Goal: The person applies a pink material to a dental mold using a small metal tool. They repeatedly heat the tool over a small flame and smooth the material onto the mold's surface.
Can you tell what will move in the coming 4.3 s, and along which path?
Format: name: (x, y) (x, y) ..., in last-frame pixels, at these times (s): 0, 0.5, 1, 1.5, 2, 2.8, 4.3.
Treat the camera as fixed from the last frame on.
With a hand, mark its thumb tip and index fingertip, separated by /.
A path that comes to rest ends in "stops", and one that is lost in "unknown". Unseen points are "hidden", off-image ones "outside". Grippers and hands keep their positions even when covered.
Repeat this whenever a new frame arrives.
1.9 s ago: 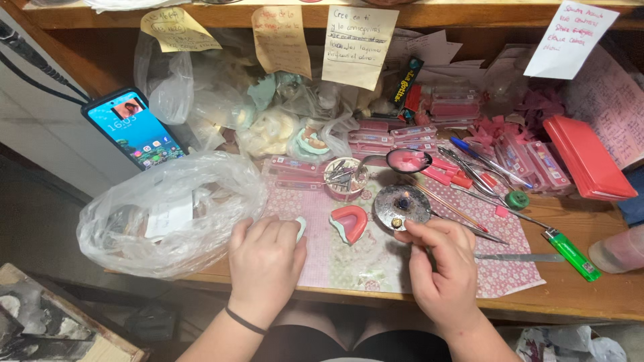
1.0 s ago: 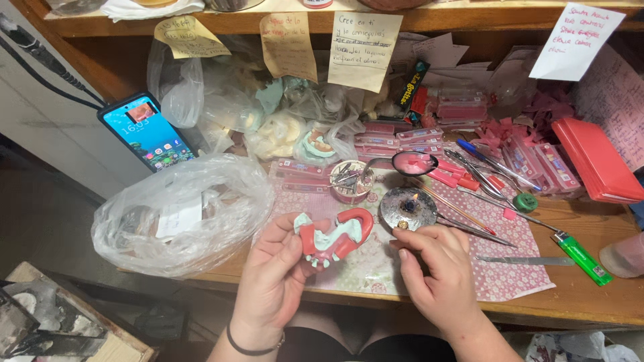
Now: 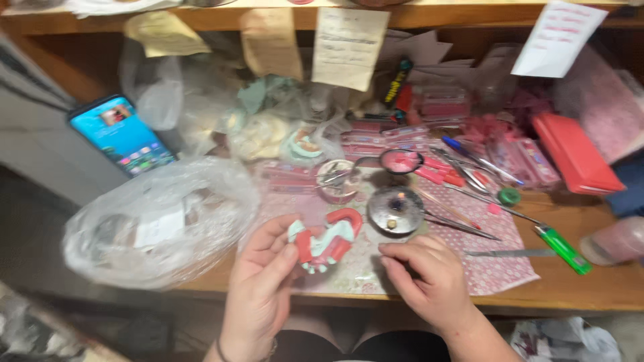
mint-green dental mold with pink wax: (319, 245) (310, 240) (329, 239) (324, 240) (326, 236) (335, 214) (327, 204)
thin metal wax spatula: (463, 226) (459, 225) (458, 224) (472, 207) (452, 223) (451, 210) (454, 211)
left hand: (296, 250)/(297, 219) (287, 235)/(291, 209) (330, 262)/(323, 219) (333, 273)/(304, 212) (305, 240)/(317, 214) (322, 231)/(314, 186) (315, 216)/(305, 183)
right hand: (384, 259)/(384, 252) (468, 233)/(466, 234) (468, 230)/(462, 228) (478, 229)/(464, 219) (432, 222)/(430, 210) (454, 206)/(436, 204) (459, 208)/(436, 207)

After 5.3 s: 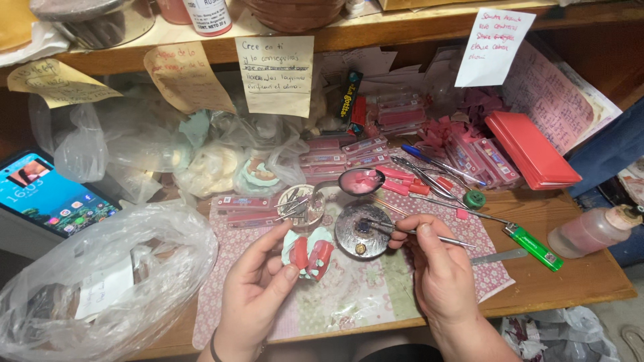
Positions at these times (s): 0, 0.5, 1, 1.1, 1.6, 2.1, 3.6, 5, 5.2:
thin metal wax spatula: (418, 233) (418, 234) (420, 237) (419, 235) (417, 237) (421, 236) (386, 277) (388, 277) (390, 274)
left hand: (296, 270)/(286, 225) (299, 271)/(290, 225) (302, 272)/(291, 226) (301, 271)/(292, 226) (300, 269)/(289, 225) (301, 270)/(288, 225) (309, 278)/(300, 234) (306, 275)/(298, 233) (305, 275)/(298, 232)
right hand: (423, 226)/(403, 227) (423, 226)/(405, 226) (424, 229)/(404, 228) (423, 229)/(404, 228) (422, 230)/(402, 230) (422, 229)/(399, 228) (384, 277)/(362, 269) stops

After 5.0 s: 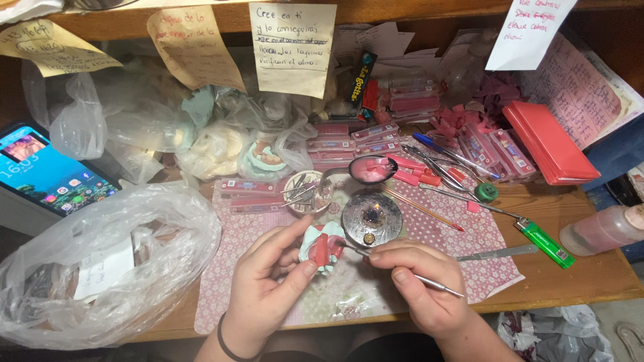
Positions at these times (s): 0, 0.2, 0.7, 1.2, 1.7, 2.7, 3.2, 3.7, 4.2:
thin metal wax spatula: (401, 269) (403, 267) (404, 263) (399, 271) (400, 272) (395, 266) (465, 228) (500, 176) (405, 223)
thin orange pen with red tip: (426, 210) (426, 210) (426, 210) (426, 210) (426, 210) (426, 210) (429, 205) (460, 139) (442, 159)
right hand: (399, 272)/(375, 262) (401, 269)/(377, 261) (402, 264)/(379, 257) (396, 273)/(372, 267) (398, 275)/(374, 266) (391, 269)/(370, 256) (434, 217)/(439, 206) (491, 184)/(497, 182) (360, 255)/(396, 221)

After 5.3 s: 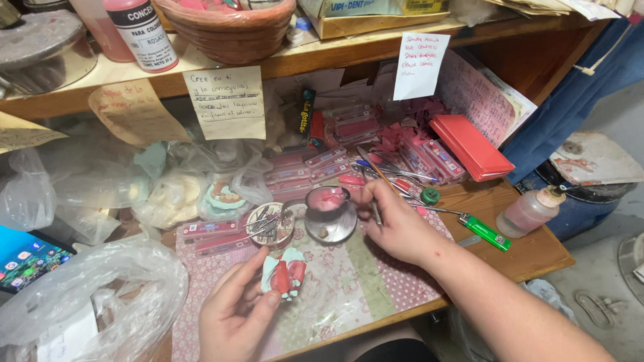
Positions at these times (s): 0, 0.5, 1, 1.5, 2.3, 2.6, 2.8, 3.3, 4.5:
thin metal wax spatula: (375, 206) (428, 224) (379, 227) (381, 229) (382, 229) (378, 230) (379, 229) (380, 227) (379, 222)
right hand: (375, 222)/(368, 207) (425, 217)/(402, 208) (377, 225)/(365, 220) (380, 226)/(365, 221) (379, 226)/(363, 222) (380, 226)/(362, 222) (381, 225)/(363, 221) (381, 224)/(363, 221) (386, 220)/(371, 217)

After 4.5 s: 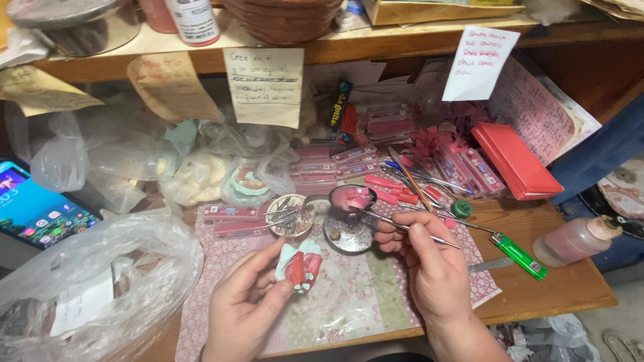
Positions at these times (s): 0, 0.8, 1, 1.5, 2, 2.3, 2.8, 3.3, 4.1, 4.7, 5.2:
thin metal wax spatula: (406, 227) (404, 227) (409, 238) (369, 283) (409, 224) (405, 227) (405, 229) (368, 281) (369, 289) (384, 286) (401, 241)
left hand: (290, 285)/(280, 242) (292, 287)/(280, 244) (295, 290)/(286, 248) (294, 289)/(284, 248) (292, 287)/(282, 244) (291, 286)/(282, 245) (294, 287)/(282, 244) (292, 287)/(283, 246) (290, 285)/(280, 245) (283, 283)/(273, 241) (272, 280)/(264, 236)
right hand: (414, 226)/(397, 221) (409, 226)/(394, 220) (415, 237)/(396, 230) (375, 290)/(358, 281) (417, 222)/(403, 216) (414, 226)/(401, 221) (416, 231)/(400, 222) (377, 288)/(359, 281) (379, 297)/(360, 287) (386, 292)/(366, 282) (400, 236)/(384, 231)

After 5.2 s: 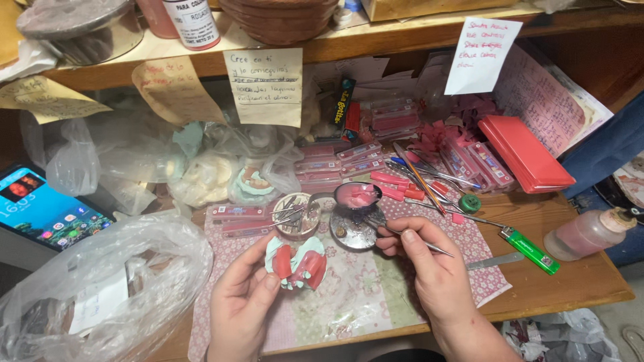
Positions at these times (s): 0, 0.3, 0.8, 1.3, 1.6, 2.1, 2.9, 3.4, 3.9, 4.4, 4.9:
thin metal wax spatula: (408, 237) (411, 237) (411, 241) (381, 278) (377, 280) (374, 288) (378, 289) (376, 292) (378, 293) (383, 279) (383, 280)
left hand: (279, 277)/(271, 234) (282, 277)/(274, 234) (287, 280)/(275, 233) (290, 284)/(281, 241) (290, 286)/(280, 242) (293, 283)/(282, 240) (296, 286)/(286, 243) (294, 286)/(284, 243) stops
right hand: (406, 232)/(391, 227) (409, 231)/(392, 227) (408, 236)/(388, 230) (385, 285)/(362, 273) (386, 288)/(362, 275) (380, 297)/(355, 285) (374, 297)/(354, 282) (381, 302)/(357, 289) (383, 301)/(360, 290) (387, 289)/(367, 277) (387, 289)/(368, 278)

